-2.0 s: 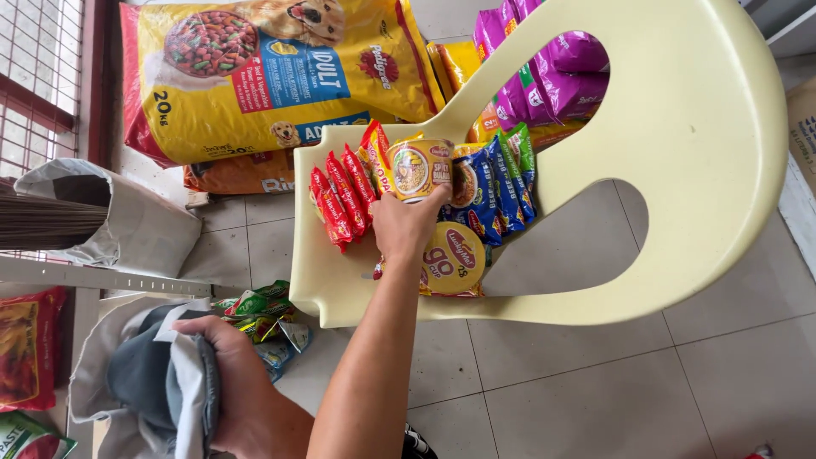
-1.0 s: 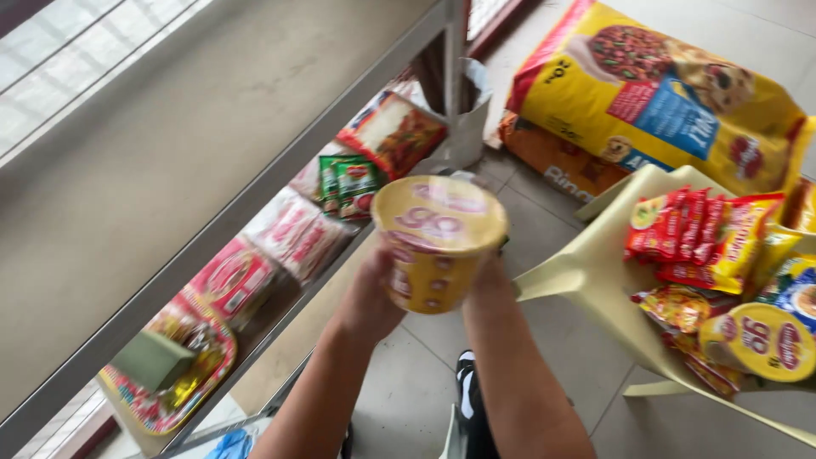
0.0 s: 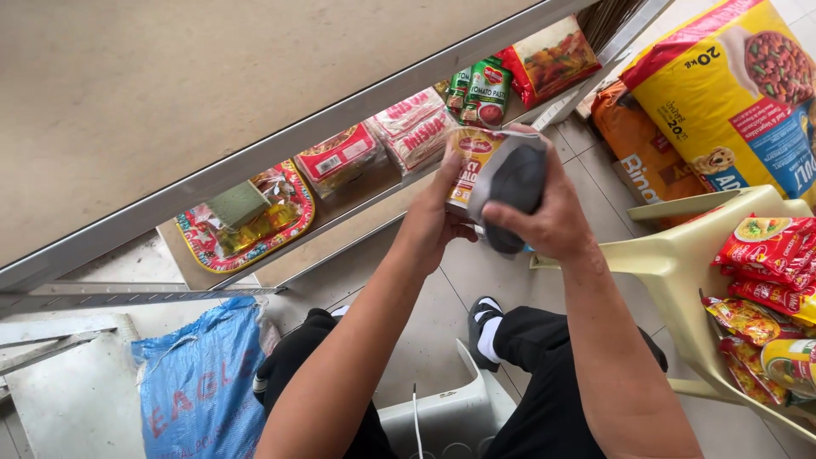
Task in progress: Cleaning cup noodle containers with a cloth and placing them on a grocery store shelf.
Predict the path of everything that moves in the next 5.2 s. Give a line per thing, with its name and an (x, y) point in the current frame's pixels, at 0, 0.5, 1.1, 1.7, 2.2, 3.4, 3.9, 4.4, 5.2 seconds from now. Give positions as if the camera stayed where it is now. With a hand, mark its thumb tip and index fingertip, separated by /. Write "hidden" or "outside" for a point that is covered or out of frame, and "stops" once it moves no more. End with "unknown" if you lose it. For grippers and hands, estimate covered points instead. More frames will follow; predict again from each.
yellow cup noodle container: (477, 172) (476, 187) (471, 175) (473, 180) (489, 196) (494, 199) (490, 200) stops
grey cleaning cloth: (513, 189) (514, 201) (510, 189) (521, 193) (543, 205) (558, 196) (539, 209) (526, 211) (538, 215)
left hand: (449, 152)/(484, 169) (455, 167)/(475, 177) (442, 158)/(469, 171) (455, 165)/(470, 166) (461, 171)/(487, 178) (480, 185)/(481, 184) (463, 181)/(497, 185) (470, 187)/(468, 185) (492, 198)/(467, 186)
right hand: (486, 212)/(515, 128) (482, 225)/(513, 157) (481, 197)/(510, 150) (491, 204)/(515, 149) (509, 215)/(533, 161) (563, 163)/(553, 166) (532, 198)/(535, 172) (495, 242)/(527, 151) (525, 181)/(528, 178)

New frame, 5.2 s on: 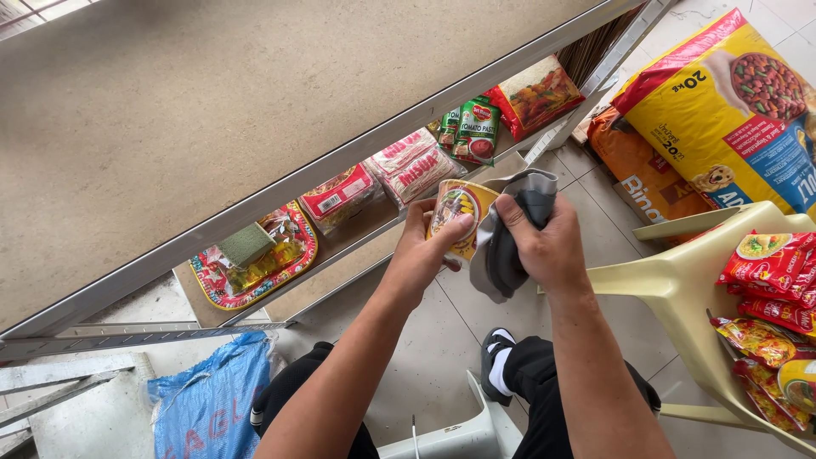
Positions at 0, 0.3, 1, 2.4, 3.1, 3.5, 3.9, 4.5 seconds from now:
grey cleaning cloth: (513, 233) (500, 237) (546, 217) (538, 202) (522, 209) (499, 216) (508, 206) (530, 198)
left hand: (467, 218)/(446, 204) (444, 202)/(443, 198) (450, 207)/(475, 202) (467, 217)/(459, 207) (468, 218)/(449, 205) (449, 200)/(449, 204) (455, 208)/(447, 195) (443, 198)/(463, 192)
right hand: (499, 201)/(503, 197) (472, 242)/(492, 180) (576, 172)/(546, 172) (507, 205)/(515, 189) (492, 222)/(504, 194) (474, 252)/(500, 183) (491, 220)/(513, 183) (508, 212)/(519, 180)

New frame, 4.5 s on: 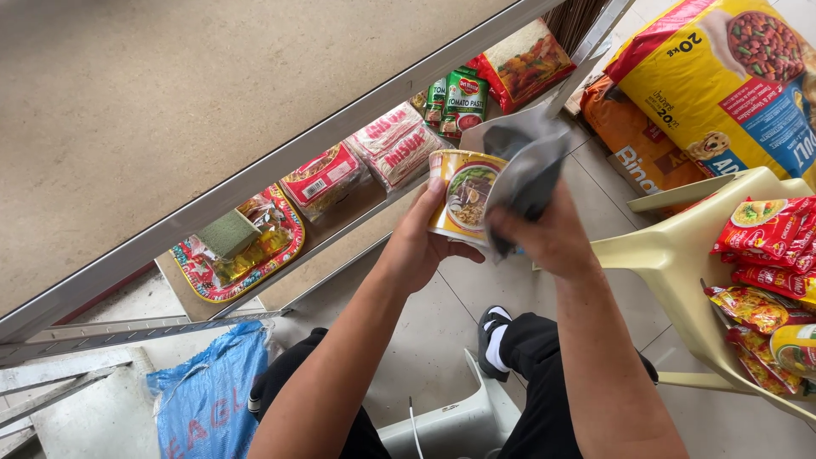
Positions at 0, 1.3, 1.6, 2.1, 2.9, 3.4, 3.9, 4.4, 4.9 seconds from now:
yellow cup noodle container: (467, 196) (465, 205) (464, 202) (459, 207) (456, 205) (458, 199) (457, 195) (448, 196) (457, 193)
grey cleaning cloth: (525, 179) (534, 183) (507, 206) (506, 205) (498, 204) (529, 187) (534, 182) (509, 194) (505, 202)
left hand: (436, 183)/(458, 175) (458, 202)/(444, 175) (438, 187)/(452, 182) (441, 192)/(450, 191) (462, 210)/(440, 185) (452, 200)/(438, 174) (456, 201)/(435, 168) (459, 204)/(432, 161) (455, 199)/(449, 177)
right hand: (502, 195)/(514, 161) (504, 192)/(512, 183) (480, 234)/(502, 169) (481, 233)/(496, 177) (478, 213)/(495, 177) (503, 187)/(506, 177) (496, 187)/(507, 162) (487, 206)/(502, 173) (484, 230)/(486, 196)

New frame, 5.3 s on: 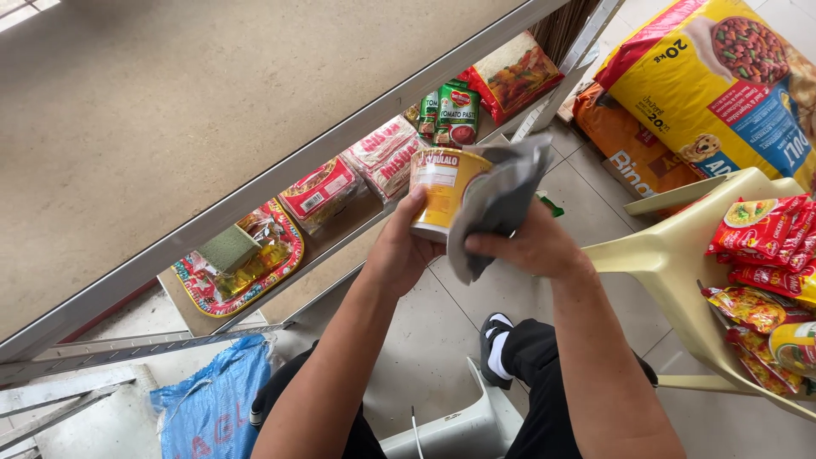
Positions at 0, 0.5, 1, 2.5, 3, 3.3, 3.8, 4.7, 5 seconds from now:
yellow cup noodle container: (447, 193) (445, 189) (435, 182) (459, 199) (464, 203) (464, 201) (461, 199) (455, 196) (451, 197)
grey cleaning cloth: (500, 204) (499, 205) (484, 229) (515, 201) (527, 188) (531, 185) (530, 185) (487, 214) (516, 192)
left hand: (420, 189)/(457, 188) (408, 180)/(452, 177) (396, 176)/(444, 168) (454, 202)/(455, 190) (463, 212)/(451, 186) (445, 191)/(451, 183) (429, 181)/(443, 175) (410, 175)/(437, 173) (433, 184)/(438, 177)
right hand: (482, 214)/(483, 185) (472, 232)/(472, 198) (472, 240)/(481, 173) (492, 194)/(499, 179) (500, 193)/(508, 163) (495, 206)/(512, 161) (484, 196)/(500, 166) (450, 237)/(480, 167) (486, 184)/(499, 164)

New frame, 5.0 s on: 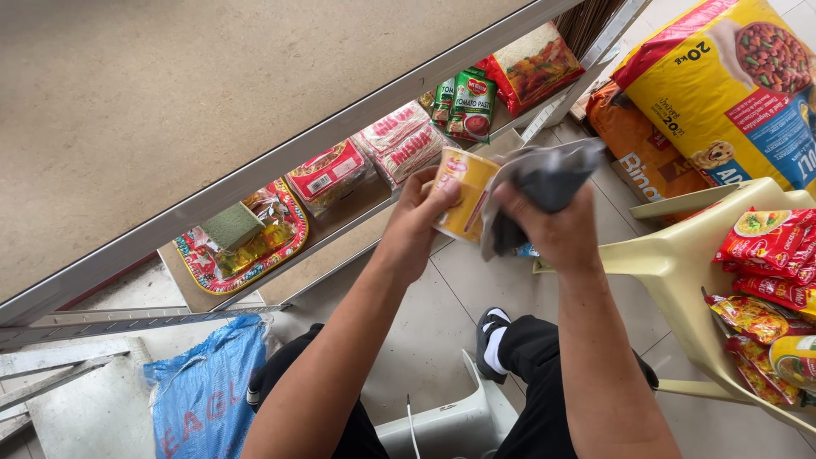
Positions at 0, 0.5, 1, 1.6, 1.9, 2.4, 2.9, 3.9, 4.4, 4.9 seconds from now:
grey cleaning cloth: (535, 191) (521, 192) (528, 199) (507, 214) (547, 198) (530, 208) (519, 198) (531, 192) (522, 205) (516, 201)
left hand: (449, 179)/(453, 172) (451, 183)/(443, 175) (462, 190)/(442, 172) (426, 173)/(469, 173) (449, 181)/(471, 184) (473, 206)/(444, 177) (453, 190)/(458, 181) (440, 179)/(450, 164) (453, 188)/(460, 183) (461, 190)/(454, 178)
right hand: (505, 182)/(519, 162) (492, 182)/(505, 168) (515, 173)/(512, 176) (471, 254)/(488, 156) (504, 203)/(514, 176) (497, 218)/(502, 188) (531, 183)/(513, 154) (508, 178)/(508, 171) (497, 185)/(507, 175) (494, 184)/(505, 166)

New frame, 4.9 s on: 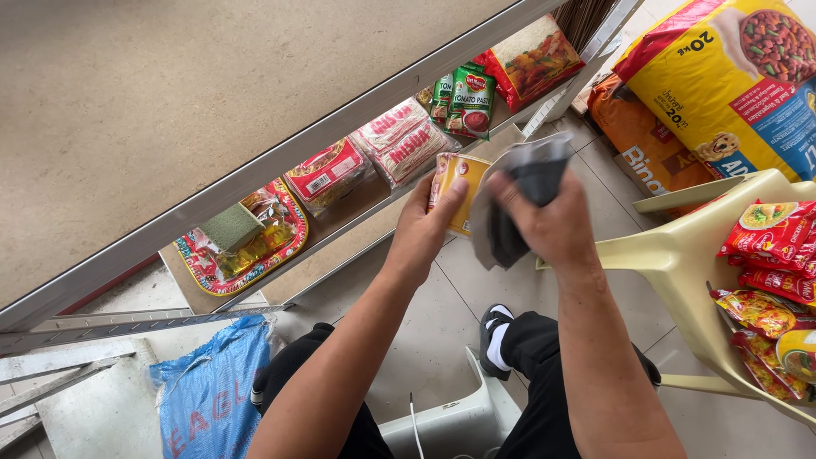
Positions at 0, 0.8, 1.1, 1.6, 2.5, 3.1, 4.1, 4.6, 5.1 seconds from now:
grey cleaning cloth: (519, 196) (516, 199) (530, 190) (539, 190) (502, 212) (522, 203) (531, 175) (518, 194) (533, 182)
left hand: (464, 186)/(456, 173) (437, 167)/(471, 171) (461, 179)/(474, 170) (487, 203)/(449, 166) (442, 177)/(454, 168) (458, 181)/(446, 151) (468, 190)/(476, 170) (448, 174)/(464, 162) (464, 184)/(457, 159)
right hand: (497, 180)/(509, 161) (486, 196)/(502, 166) (514, 167)/(520, 159) (513, 166)/(524, 170) (469, 229)/(495, 159) (492, 184)/(498, 181) (530, 179)/(534, 134) (484, 204)/(506, 145) (492, 189)/(512, 149)

